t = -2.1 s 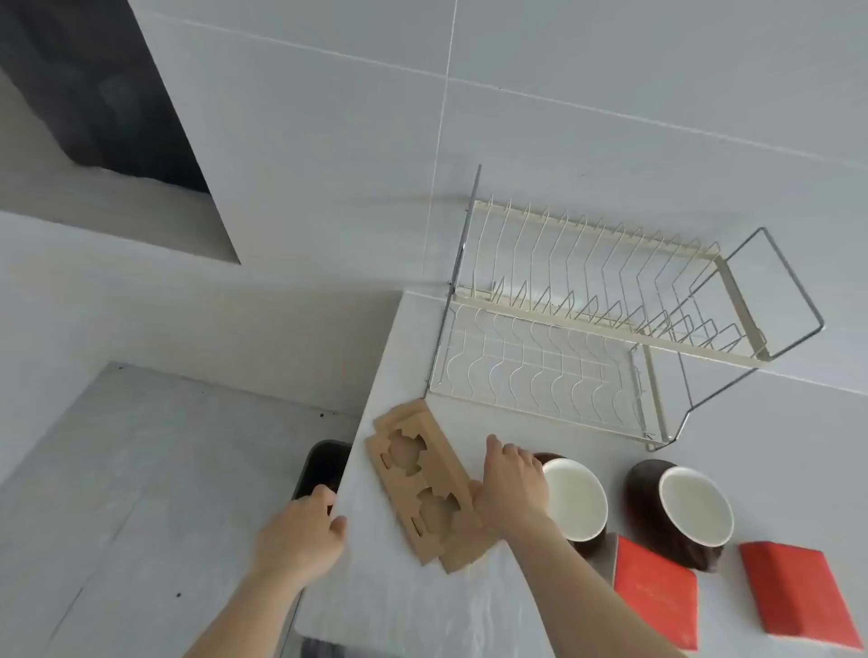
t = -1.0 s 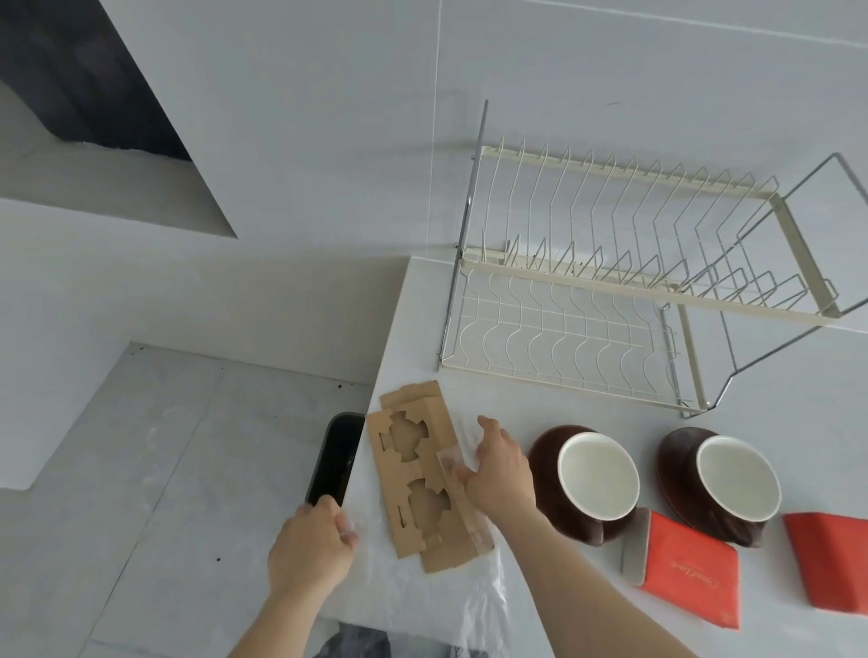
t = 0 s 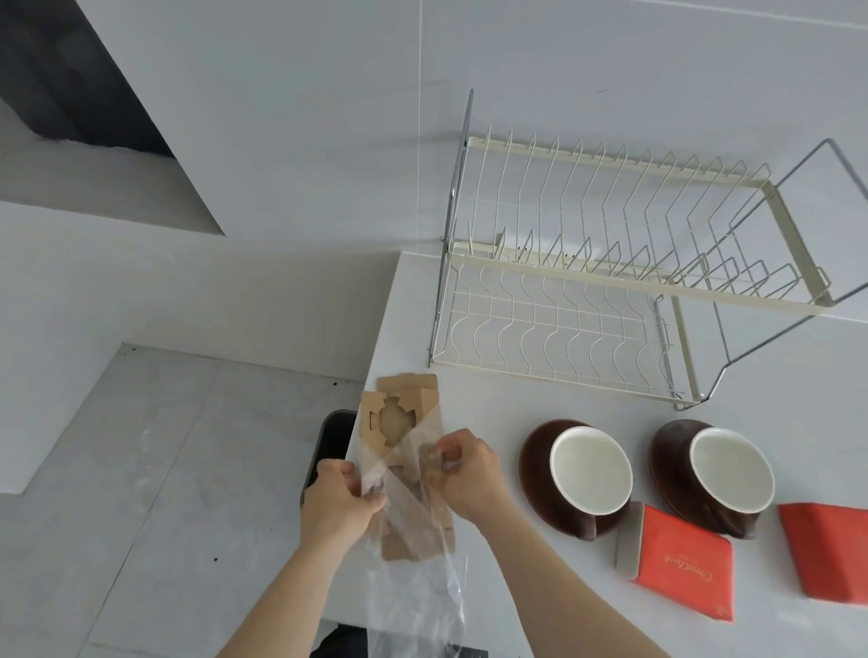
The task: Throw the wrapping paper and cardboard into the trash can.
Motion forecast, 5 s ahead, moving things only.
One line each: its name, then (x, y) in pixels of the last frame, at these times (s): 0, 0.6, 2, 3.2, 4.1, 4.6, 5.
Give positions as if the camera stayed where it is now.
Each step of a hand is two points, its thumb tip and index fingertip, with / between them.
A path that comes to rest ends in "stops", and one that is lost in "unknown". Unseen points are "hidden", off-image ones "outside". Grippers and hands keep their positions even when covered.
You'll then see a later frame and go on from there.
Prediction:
brown cardboard with clear plastic wrap: (406, 478) (401, 474) (269, 388) (334, 489) (347, 456) stops
left hand: (385, 495)/(358, 472) (376, 484)/(370, 476) (225, 387)/(195, 383) (304, 476)/(296, 478) (309, 450)/(304, 439) (268, 424)/(260, 404) (291, 349)/(282, 312)
right hand: (428, 467)/(434, 451) (421, 475)/(446, 442) (271, 375)/(283, 347) (324, 471)/(331, 466) (329, 446)/(344, 423) (288, 416)/(309, 383) (329, 372)/(356, 326)

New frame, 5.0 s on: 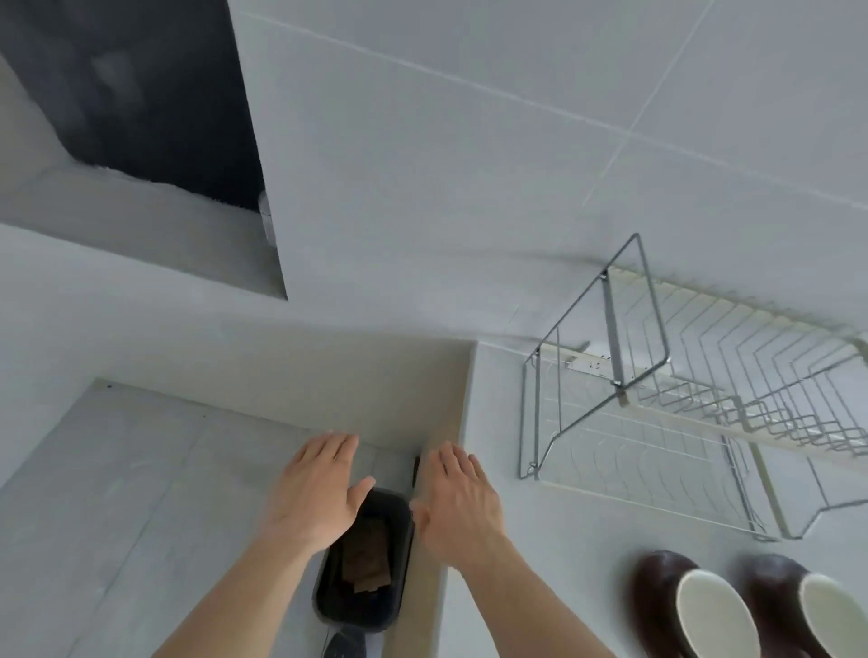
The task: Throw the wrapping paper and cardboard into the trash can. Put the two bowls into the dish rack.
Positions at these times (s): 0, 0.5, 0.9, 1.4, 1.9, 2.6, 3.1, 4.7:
brown and white cup with saucer: (701, 613) (701, 613) (701, 613) (701, 613) (658, 602) (663, 528) (627, 441) (573, 385)
left hand: (372, 472)/(354, 428) (504, 510)/(469, 460) (633, 563)/(582, 504) (660, 579)/(601, 531) (642, 591)/(616, 599) (650, 522)/(623, 533) (602, 424)/(591, 446) (557, 367)/(524, 351)
right hand: (412, 497)/(433, 445) (559, 519)/(580, 468) (694, 582)/(708, 540) (694, 594)/(694, 578) (699, 605)/(693, 608) (700, 528)/(712, 541) (654, 435)/(664, 449) (593, 381)/(600, 391)

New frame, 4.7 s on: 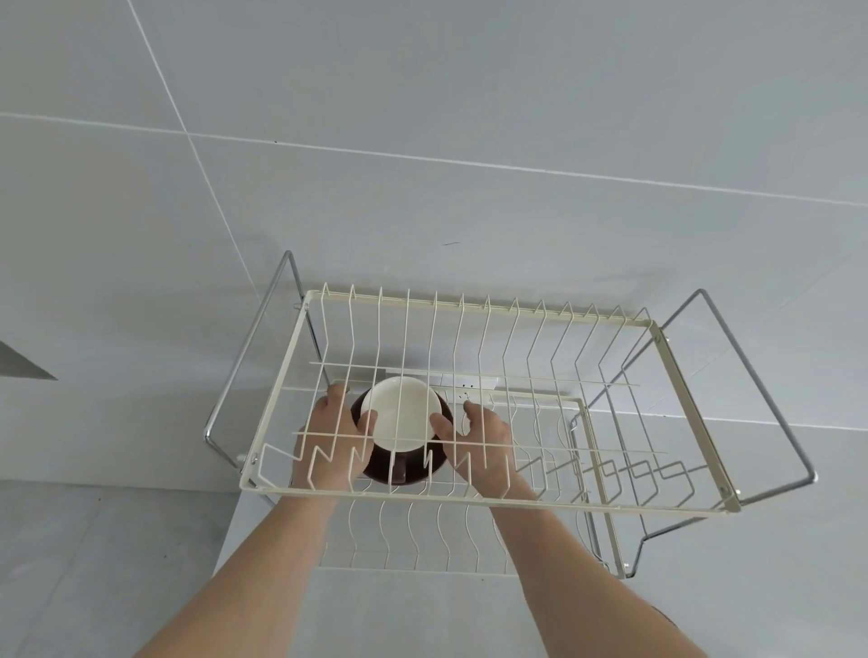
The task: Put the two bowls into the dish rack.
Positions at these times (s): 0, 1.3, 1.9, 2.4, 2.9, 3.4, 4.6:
brown and white cup with saucer: outside outside outside outside outside outside (537, 495)
left hand: (375, 405)/(343, 383) (419, 460)/(375, 411) (536, 631)/(474, 533) outside/(565, 615) outside outside (509, 477)/(493, 498)
right hand: (430, 417)/(448, 426) (456, 485)/(499, 419) (608, 637)/(644, 566) outside/(718, 646) outside outside (576, 488)/(569, 492)

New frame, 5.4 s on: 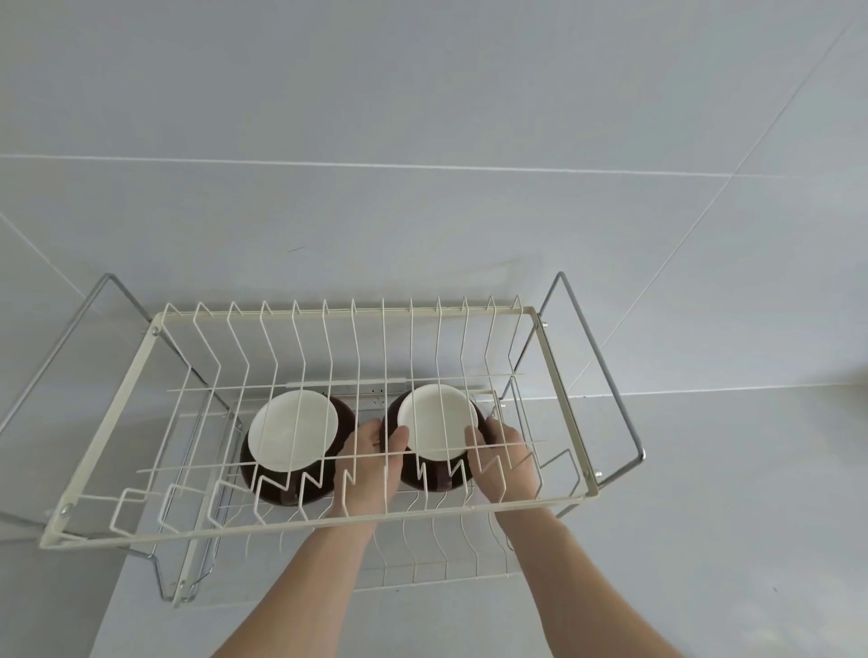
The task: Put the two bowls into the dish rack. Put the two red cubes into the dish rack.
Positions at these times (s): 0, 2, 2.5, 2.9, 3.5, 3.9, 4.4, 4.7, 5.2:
red box-shaped packet: outside outside outside outside outside outside outside outside (548, 607)
red box-shaped packet: outside outside outside outside outside outside outside outside (718, 603)
left hand: (410, 427)/(393, 449) (413, 446)/(376, 400) (418, 555)/(368, 473) (467, 651)/(417, 540) outside outside outside outside outside/(608, 615)
right hand: (470, 430)/(471, 441) (460, 437)/(486, 395) (443, 564)/(483, 483) (504, 654)/(549, 566) outside outside outside outside outside/(807, 603)

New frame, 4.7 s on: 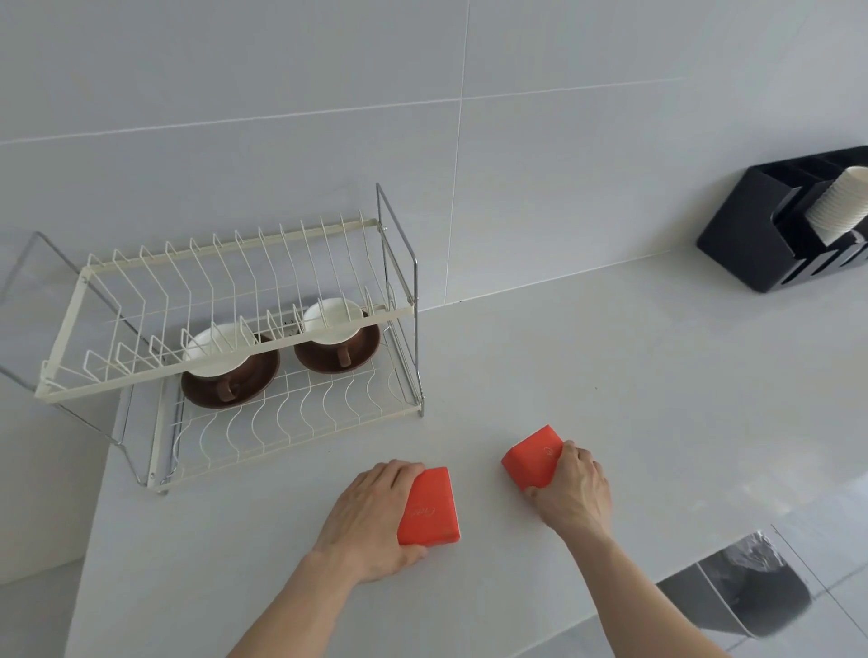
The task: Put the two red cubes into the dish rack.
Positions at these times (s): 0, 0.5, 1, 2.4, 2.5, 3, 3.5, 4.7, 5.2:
red box-shaped packet: (423, 507) (414, 399) (331, 211) (225, 314) (226, 316) (227, 319) (227, 316) stops
red box-shaped packet: (537, 460) (520, 373) (483, 203) (312, 280) (310, 282) (310, 285) (309, 280) (311, 281) (304, 276)
left hand: (433, 547)/(427, 457) (419, 443)/(410, 352) (329, 243)/(294, 122) (195, 318)/(179, 244) (197, 320)/(179, 245) (190, 318)/(182, 258) (183, 311)/(186, 259) (184, 309)/(183, 261) (185, 304)/(182, 256)
right hand: (531, 486)/(565, 450) (513, 406)/(552, 345) (477, 242)/(515, 163) (312, 293)/(296, 232) (308, 293)/(292, 233) (321, 295)/(309, 265) (316, 285)/(299, 251) (322, 285)/(297, 237) (298, 277)/(291, 223)

